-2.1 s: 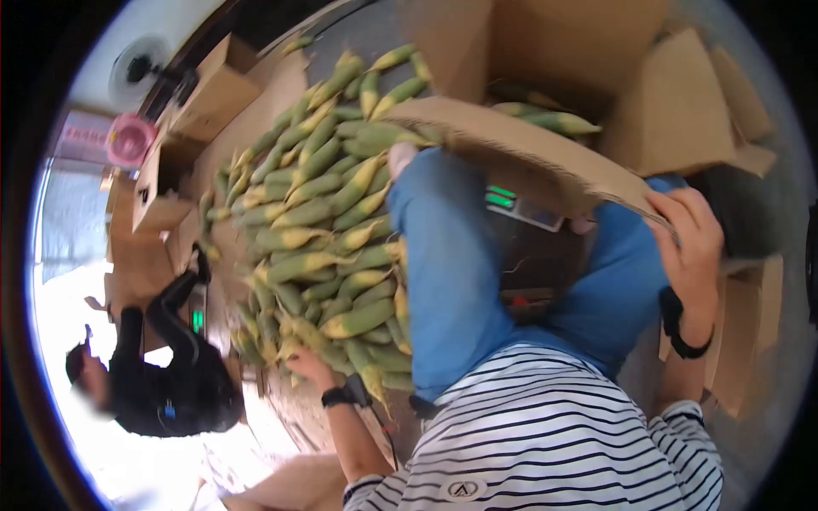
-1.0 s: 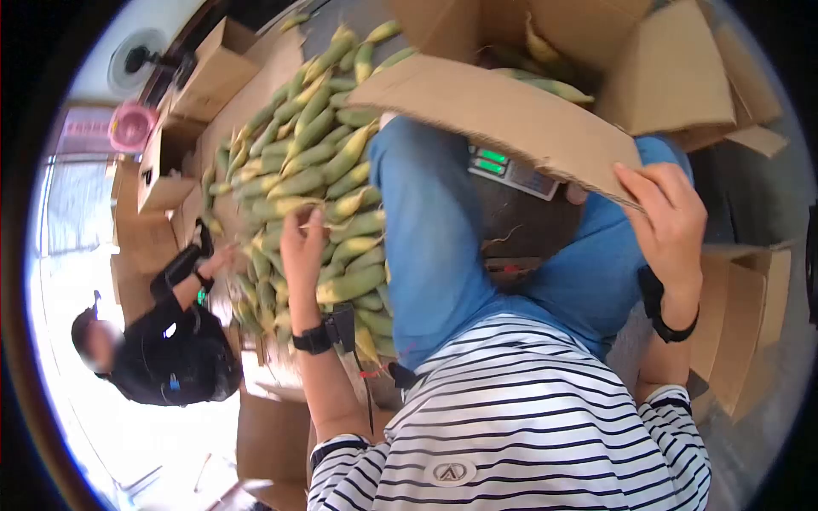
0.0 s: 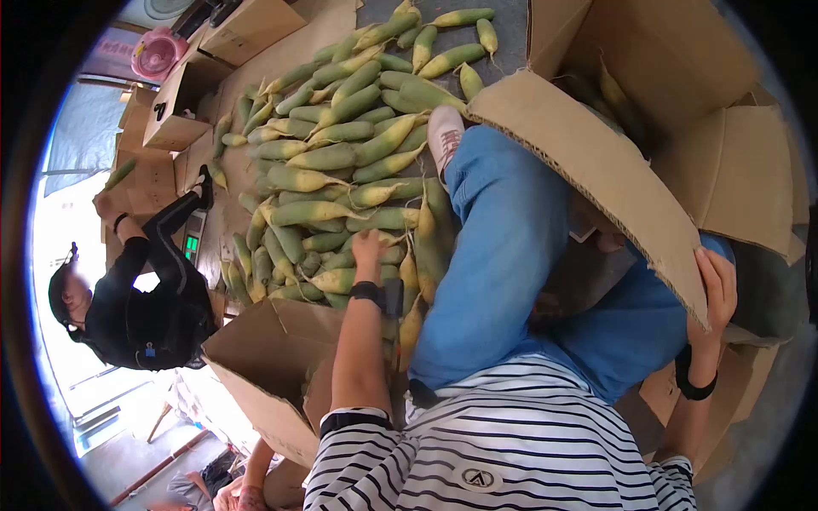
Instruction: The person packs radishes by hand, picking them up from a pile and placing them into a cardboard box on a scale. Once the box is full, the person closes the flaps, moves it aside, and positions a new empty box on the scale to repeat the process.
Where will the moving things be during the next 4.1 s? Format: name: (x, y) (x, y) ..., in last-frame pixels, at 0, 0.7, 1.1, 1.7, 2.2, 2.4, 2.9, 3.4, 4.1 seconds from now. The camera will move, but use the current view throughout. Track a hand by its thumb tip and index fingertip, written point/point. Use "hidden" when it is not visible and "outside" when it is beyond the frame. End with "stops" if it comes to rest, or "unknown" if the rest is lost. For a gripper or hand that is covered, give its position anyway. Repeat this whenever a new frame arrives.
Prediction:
large open cardboard box: (626, 128) (639, 111) (702, 124) (680, 119) (652, 108) (643, 106) (639, 101) (683, 112) (691, 147)
green radish with a tapered root: (381, 239) (374, 195) (292, 69) (608, 121) stops
green and yellow radish: hidden hidden hidden hidden hidden (403, 222) (403, 222) (410, 223) (308, 8)
left hand: (380, 231)/(374, 230) (364, 183)/(370, 186) (392, 128)/(424, 143) (546, 226)/(546, 191) (428, 199)/(421, 194) (408, 250)/(394, 242) (398, 183)/(398, 166) (419, 245)/(411, 241) unknown

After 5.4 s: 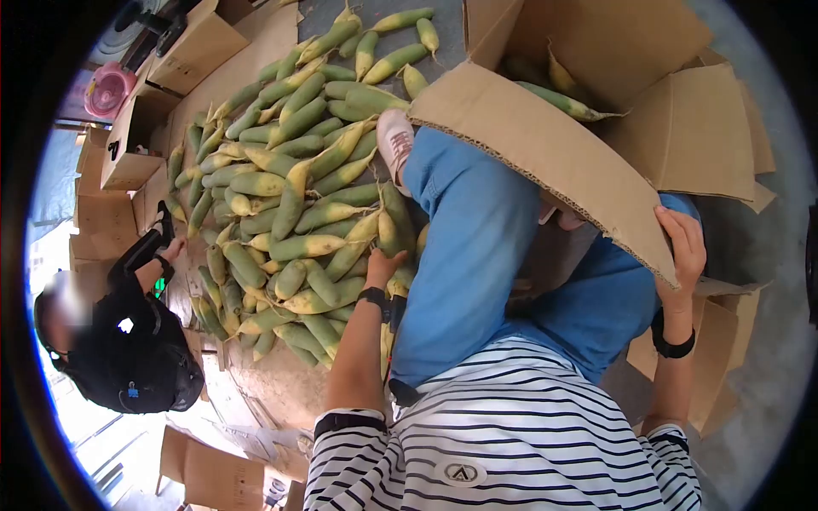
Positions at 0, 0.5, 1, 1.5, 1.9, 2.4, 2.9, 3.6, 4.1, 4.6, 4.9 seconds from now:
large open cardboard box: (588, 109) (583, 105) (598, 97) (593, 95) (597, 104) (621, 76) (621, 76) (621, 76) (631, 79) (618, 86) (637, 85)
cardboard box with one pale flap: (709, 345) (709, 345) (709, 345) (709, 345) (709, 345) (709, 345) (721, 350) (729, 332) (740, 223) stops
long green radish: (399, 278) (344, 247) outside (624, 125) stops
left hand: (405, 256)/(383, 251) (367, 259)/(349, 249) outside (452, 195)/(436, 158) (443, 199)/(426, 156) (423, 195)/(404, 156) (430, 191)/(408, 152) (395, 199)/(370, 162) (388, 45)/(375, 32) outside outside
right hand: (656, 232)/(663, 208) (660, 236)/(668, 210) (663, 242)/(672, 220) (664, 242)/(672, 221) (675, 244)/(688, 223) (701, 255)/(722, 243) (717, 352)/(725, 350) (747, 300)/(746, 307) (732, 169)/(735, 176) (778, 315)/(776, 295) (783, 387)/(782, 372)

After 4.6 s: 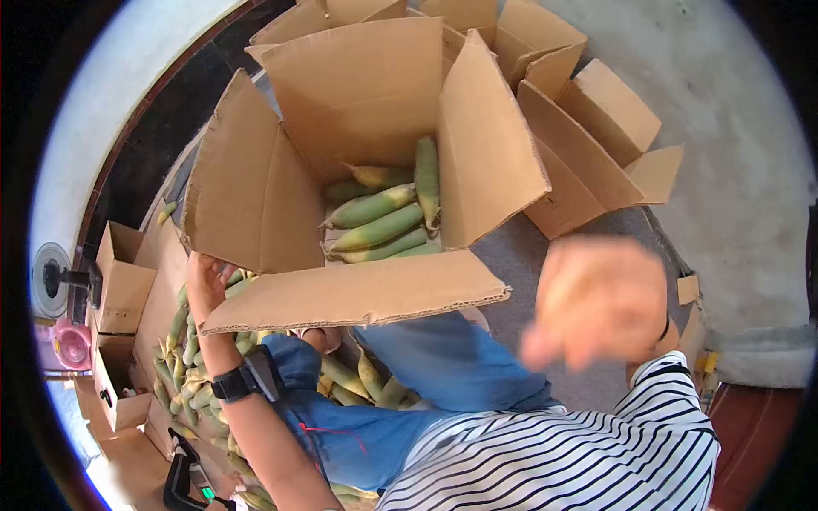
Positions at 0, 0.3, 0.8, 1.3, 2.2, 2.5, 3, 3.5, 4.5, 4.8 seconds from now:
large open cardboard box: (358, 192) (361, 185) (356, 193) (562, 322) (718, 468) (718, 468) (718, 468) hidden hidden hidden
cardboard box with one pale flap: (588, 147) (588, 147) (588, 147) (588, 147) (588, 147) (586, 161) (569, 217) (489, 255) (313, 268) (296, 287)
left hand: (206, 251)/(212, 237) (214, 238)/(218, 231) (230, 222)/(231, 218) (416, 259)/(407, 235) (474, 341)/(478, 306) (345, 350)/(333, 323) (328, 340)/(314, 314) (319, 356)/(304, 330) (309, 354)/(299, 348) (314, 363)/(301, 345)
right hand: (560, 363)/(536, 347) (587, 468)/(565, 458) (503, 118)/(518, 141) (686, 285)/(674, 292) (672, 248)/(682, 221) (593, 175)/(610, 155) (669, 225)/(664, 226) (555, 384)/(572, 380) (431, 332)/(388, 321) (428, 335)/(389, 320)

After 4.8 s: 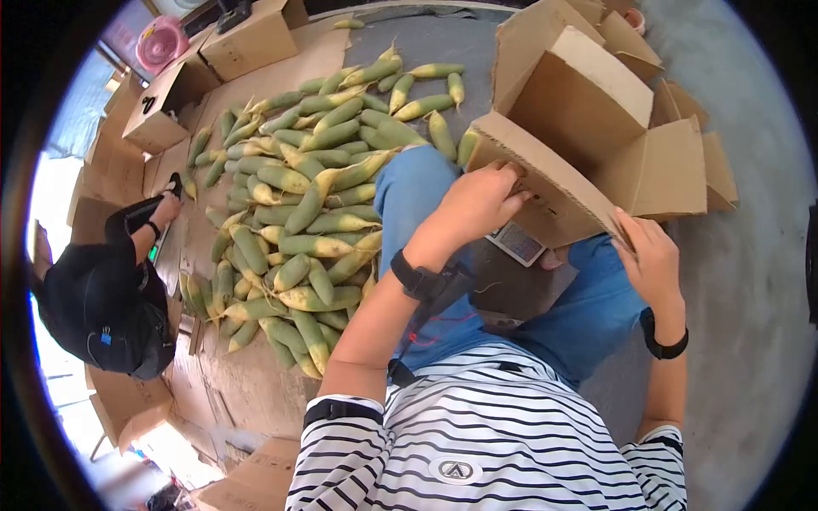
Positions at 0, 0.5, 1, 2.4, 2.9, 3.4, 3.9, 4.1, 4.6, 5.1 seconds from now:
cardboard box with one pale flap: (582, 141) (576, 140) (579, 137) (621, 152) (609, 155) (599, 156) (589, 150) (587, 146) (583, 138) (604, 138)
green and yellow radish: (358, 255) (358, 255) (370, 248) (578, 179) stops
green and yellow radish: hidden hidden hidden hidden hidden (423, 222) (423, 222) (388, 242) (390, 256) (406, 184)
left hand: (521, 193)/(515, 175) (347, 220)/(342, 213) (357, 254)/(355, 248) (538, 178)/(537, 141) (507, 198)/(506, 161) (520, 206)/(523, 163) (409, 159)/(404, 154) (390, 221)/(388, 219) (402, 250)/(398, 252) (334, 183)/(348, 187)
right hand: (620, 244)/(620, 212) (655, 240)/(662, 218) (636, 248)/(644, 232) (639, 257)/(639, 239) (636, 253)/(642, 235) (632, 247)/(639, 229) stops

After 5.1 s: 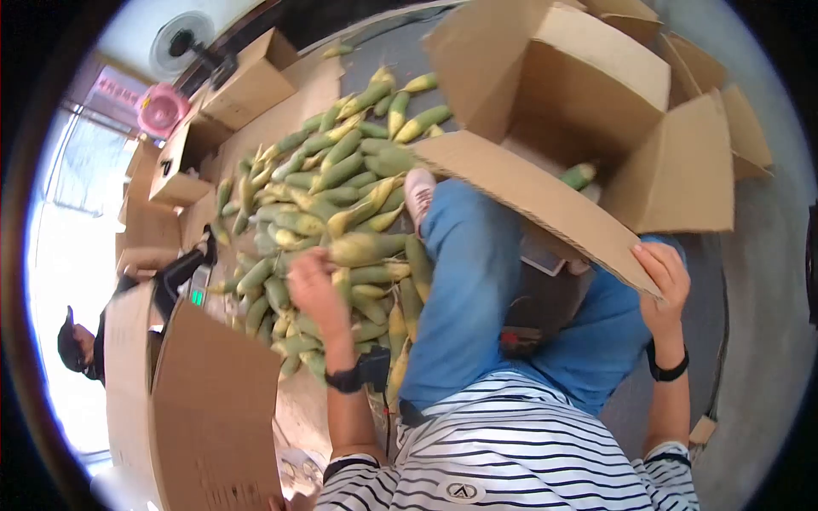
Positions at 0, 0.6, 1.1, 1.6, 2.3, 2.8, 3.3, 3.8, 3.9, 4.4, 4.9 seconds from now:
cardboard box with one pale flap: (582, 141) (586, 151) (572, 154) (576, 141) (612, 146) (565, 169) (562, 162) (584, 152) (590, 146) (591, 152) (571, 152)
green and yellow radish: (366, 248) (564, 158) hidden hidden hidden hidden hidden (572, 146) (572, 146) (572, 146) hidden
plump green and yellow radish: hidden hidden (334, 287) (344, 278) (548, 27) hidden hidden hidden hidden hidden hidden
long green radish: hidden hidden (398, 376) (398, 376) (398, 376) (398, 376) (400, 371) (325, 255) (297, 185) (572, 151) (572, 151)
left hand: (305, 256)/(321, 254) (392, 93)/(395, 83) (350, 307)/(334, 302) (364, 296)/(350, 291) (562, 89)/(530, 14) (397, 344)/(383, 332) (411, 376)/(397, 364) (300, 269)/(287, 258) (239, 240)/(238, 211) (402, 263)/(393, 256) (427, 366)/(427, 359)

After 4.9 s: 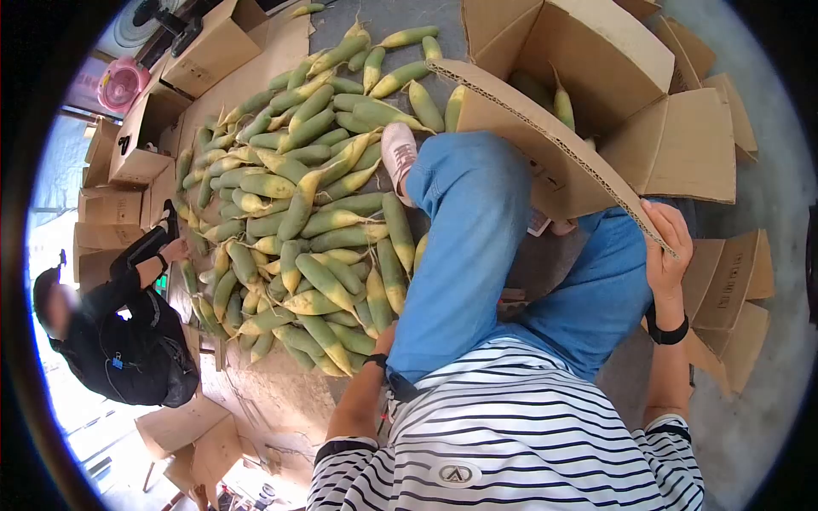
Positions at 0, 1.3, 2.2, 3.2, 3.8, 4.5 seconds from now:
cardboard box with one pale flap: (588, 109) (603, 108) (574, 124) (603, 106) (609, 105) (592, 106)
green radish: (387, 345) (595, 136) stops
green and yellow radish: hidden hidden (396, 290) (295, 179) (561, 78) (561, 78)
left hand: (409, 333)/(408, 326) (394, 202)/(380, 189) (416, 294)/(411, 283) (258, 228)/(263, 212) (535, 222)/(538, 183) (533, 243)/(539, 206)

